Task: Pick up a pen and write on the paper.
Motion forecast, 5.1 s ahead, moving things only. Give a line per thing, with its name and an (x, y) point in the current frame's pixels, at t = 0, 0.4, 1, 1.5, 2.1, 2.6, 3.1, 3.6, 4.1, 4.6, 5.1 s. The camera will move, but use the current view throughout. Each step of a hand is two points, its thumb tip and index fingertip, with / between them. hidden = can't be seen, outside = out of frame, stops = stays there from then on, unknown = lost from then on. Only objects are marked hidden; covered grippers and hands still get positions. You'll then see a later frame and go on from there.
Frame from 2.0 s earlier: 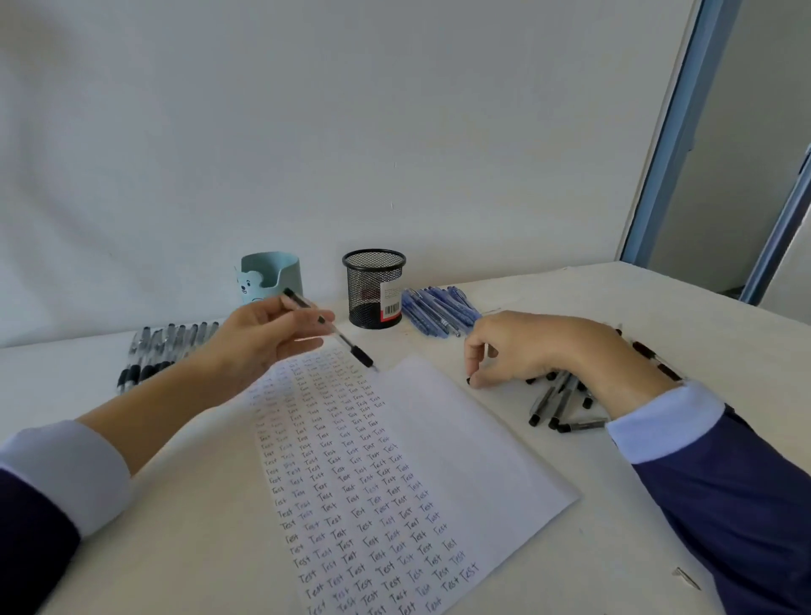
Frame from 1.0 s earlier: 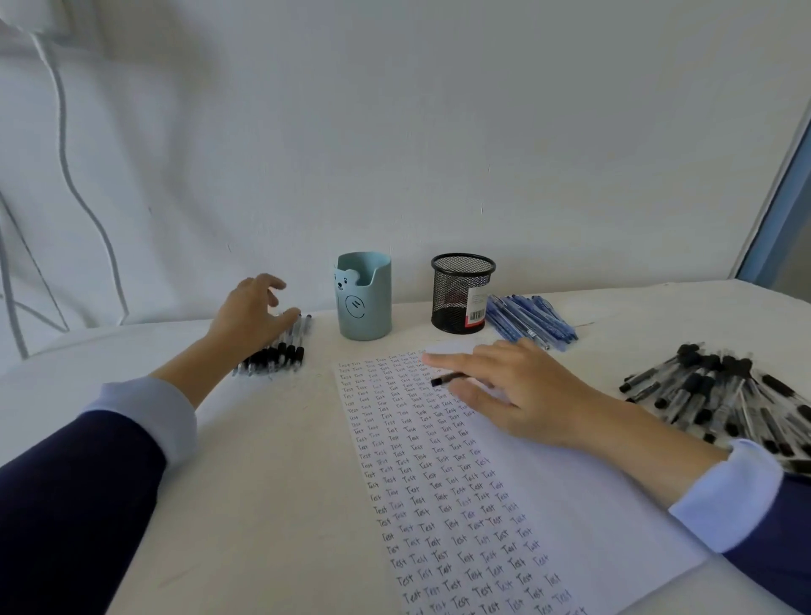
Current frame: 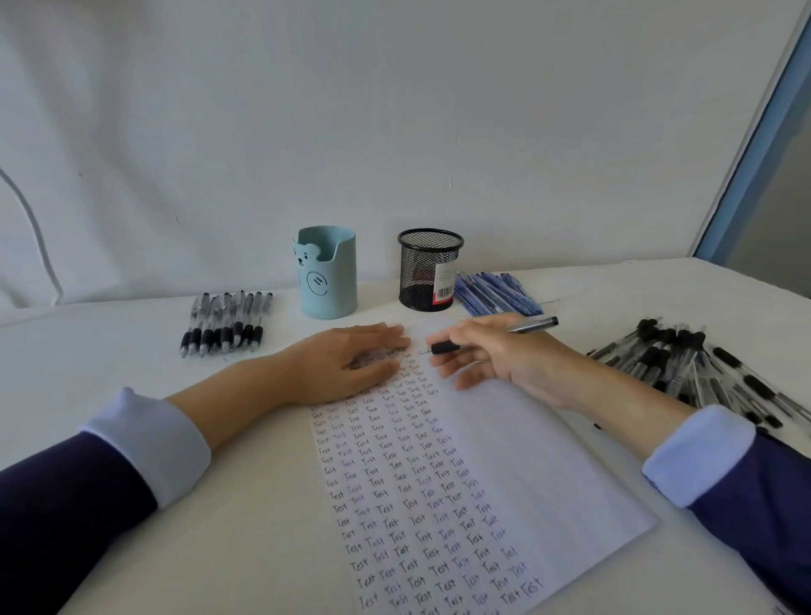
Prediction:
clear pen with black grip: (492, 335) (481, 328) (477, 333) (478, 331) (479, 331) (494, 312) (443, 343) (468, 375) (457, 375) (455, 374) (446, 370)
pile of black pens: (684, 372) (684, 372) (684, 372) (684, 372) (684, 372) (684, 372) (684, 372) (684, 372) (678, 377) (646, 363) (606, 347)
left hand: (395, 366)/(410, 341) (396, 365)/(412, 341) (396, 365)/(411, 341) (397, 365)/(412, 341) (398, 365)/(411, 341) (395, 365)/(412, 341) (387, 354)/(402, 338) (417, 383)/(419, 361) (410, 375)/(415, 361) (410, 374)/(415, 362) (406, 370)/(409, 358)
right hand: (444, 334)/(426, 346) (428, 359)/(449, 375) (422, 364)/(454, 379) (425, 364)/(457, 380) (432, 365)/(460, 377) (437, 318)/(447, 342) (436, 345)/(408, 327) (453, 351)/(432, 339) (748, 330)/(738, 336) (628, 339)/(693, 341) (613, 327)/(621, 321)

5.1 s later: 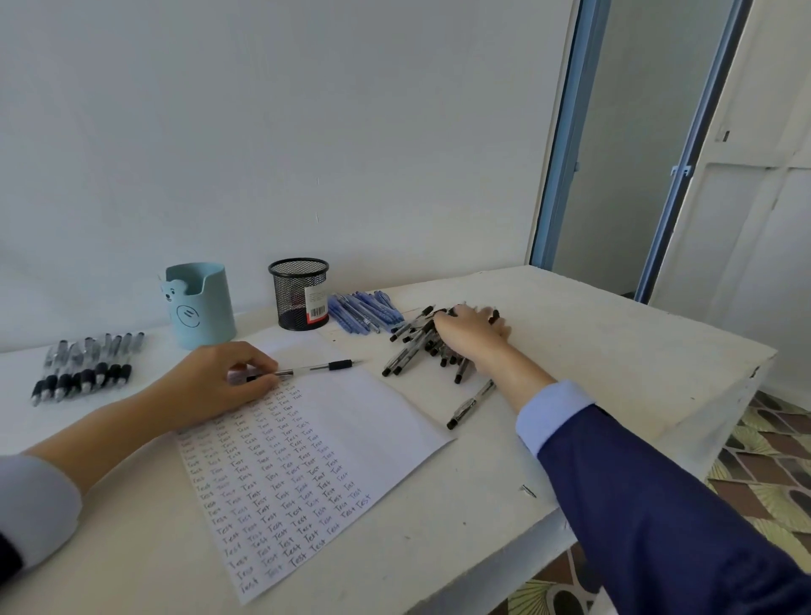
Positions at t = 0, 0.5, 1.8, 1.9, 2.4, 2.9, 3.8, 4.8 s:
clear pen with black grip: (299, 370) (298, 365) (127, 355) stops
clear pen with black grip: (473, 403) (474, 400) (327, 294) (330, 300) (323, 322) (319, 335) (314, 338) (318, 332)
left hand: (276, 381)/(280, 370) (271, 371)/(273, 363) (139, 329)/(106, 337) (150, 310)/(127, 319) (252, 346)/(246, 362) (264, 370)/(280, 353) stops
right hand: (442, 322)/(455, 317) (465, 407)/(446, 399) (320, 272)/(287, 292) (315, 294)/(290, 305) (282, 344)/(313, 358) (290, 369)/(310, 378) (291, 374)/(310, 379) (296, 362)/(313, 372)

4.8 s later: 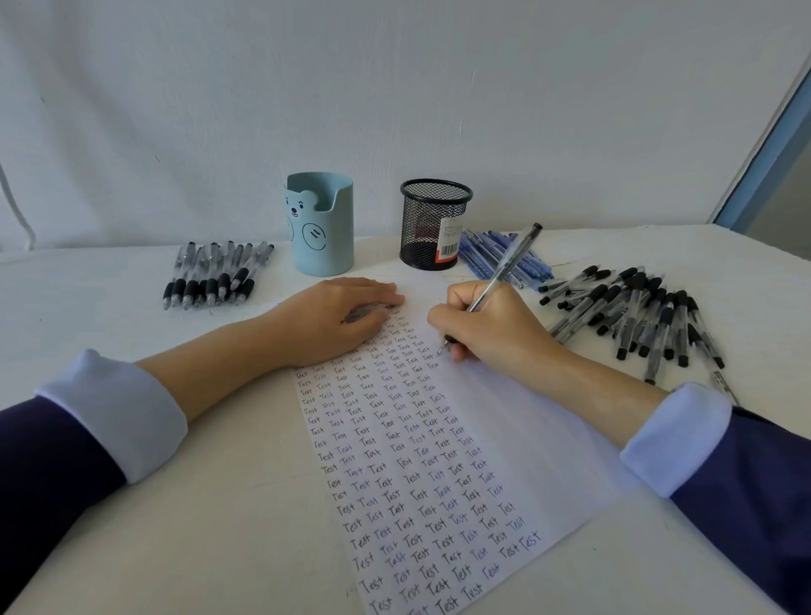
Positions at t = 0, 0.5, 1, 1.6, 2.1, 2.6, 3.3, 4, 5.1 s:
clear pen with black grip: (490, 287) (487, 239) (445, 333) (416, 284) (217, 210) (162, 278) stops
clear pen with black grip: hidden hidden (578, 281) (552, 269) (469, 283) (439, 315) (498, 274) (486, 304) (489, 299)
left hand: (388, 314)/(406, 298) (386, 311)/(394, 285) (383, 307)/(394, 287) (397, 287)/(398, 281) (218, 177)/(226, 197) (173, 242)/(152, 278) (403, 318)/(402, 291) (392, 318)/(403, 289) (392, 318)/(403, 290)
right hand: (432, 313)/(455, 332) (479, 237)/(460, 242) (448, 321)/(412, 303) (526, 269)/(520, 270) (443, 295)/(442, 289) (398, 344)/(432, 316) (450, 249)/(418, 293) (421, 340)/(462, 355) (434, 339)/(470, 349)

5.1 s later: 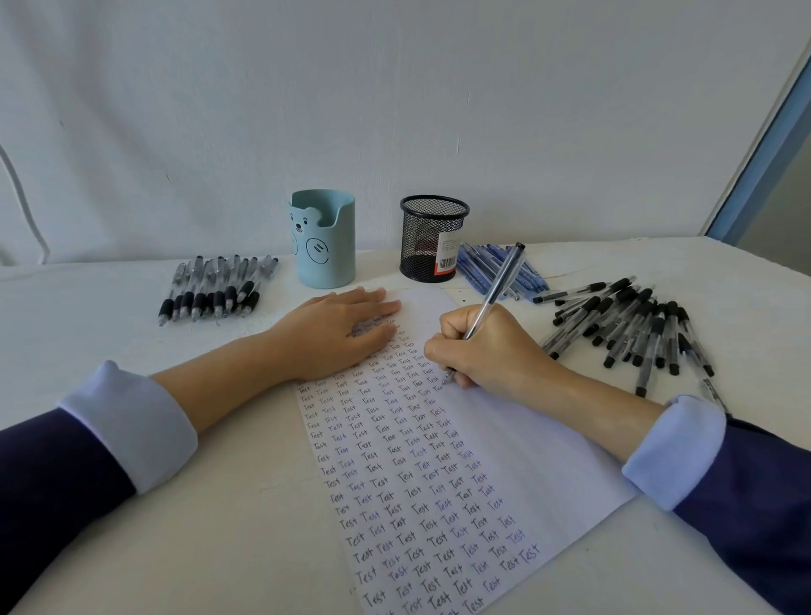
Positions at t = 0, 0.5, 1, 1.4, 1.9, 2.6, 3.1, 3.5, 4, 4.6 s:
clear pen with black grip: (485, 309) (507, 293) (466, 284) (454, 345) (465, 341) (249, 240) (251, 284) (277, 286) stops
clear pen with black grip: (572, 293) (572, 293) (572, 293) (572, 293) (579, 294) (480, 265) (474, 299) (500, 274) (512, 298) (480, 320)
left hand: (392, 329)/(403, 302) (395, 329)/(403, 301) (388, 324)/(402, 300) (381, 321)/(403, 300) (433, 361)/(429, 343) (254, 211)/(243, 210) (256, 259)/(248, 263) (249, 231)/(245, 241) (400, 318)/(411, 308) (393, 334)/(410, 309)
right hand: (433, 349)/(467, 357) (442, 308)/(458, 341) (452, 282)/(429, 248) (438, 347)/(410, 323) (554, 293)/(545, 310) (475, 274)/(452, 265) (427, 319)/(443, 283) (465, 242)/(418, 265) (420, 326)/(467, 337) (421, 353)/(458, 369)

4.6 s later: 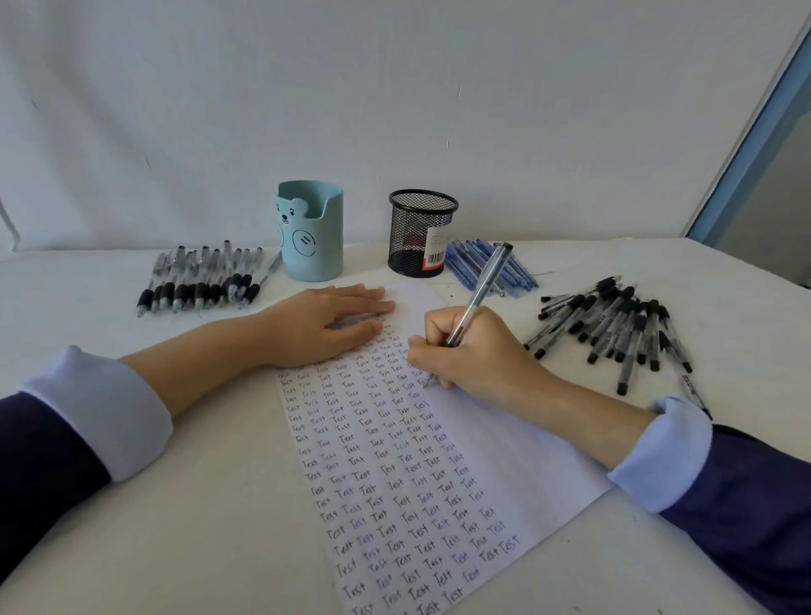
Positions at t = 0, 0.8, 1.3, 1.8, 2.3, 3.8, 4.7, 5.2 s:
clear pen with black grip: (468, 314) (468, 310) (466, 310) (478, 281) (468, 274) (413, 280) (196, 217) (190, 257)
clear pen with black grip: hidden hidden hidden hidden hidden (569, 299) (486, 296) (509, 287)
left hand: (380, 329)/(398, 304) (378, 326)/(397, 304) (379, 328)/(397, 304) (378, 325)/(398, 301) (363, 306)/(374, 293) (373, 268)/(375, 264) (196, 178)/(202, 189) (206, 225)/(190, 234)
right hand: (408, 348)/(444, 364) (414, 352)/(453, 364) (415, 353)/(456, 359) (425, 289)/(451, 334) (452, 282)/(435, 243) (560, 288)/(550, 286) (466, 301)/(425, 291) (510, 300)/(466, 299)

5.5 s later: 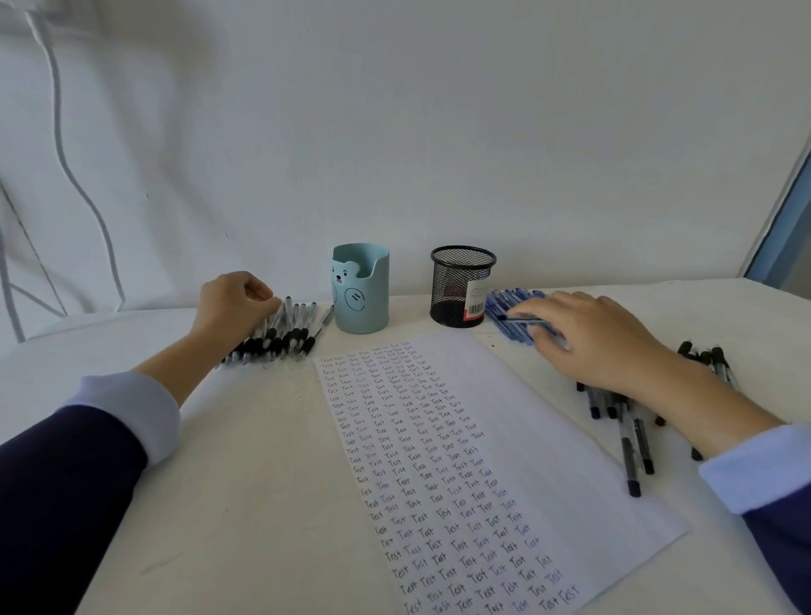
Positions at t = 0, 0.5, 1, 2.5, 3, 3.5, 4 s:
clear pen with black grip: (547, 321) (585, 363) (601, 353) (533, 337) (544, 366) (531, 373) (533, 369)
pile of black pens: (659, 391) (661, 394) (671, 381) (686, 390) stops
left hand: (277, 299)/(267, 300) (395, 311)/(378, 321) (411, 362)/(417, 358) (416, 375)/(428, 355) (420, 388)/(428, 354) stops
right hand: (533, 327)/(512, 314) (576, 356)/(581, 352) (590, 349)/(605, 350) (517, 303)/(456, 336) (470, 388)/(512, 412) (464, 402)/(504, 419) (470, 408)/(511, 417)

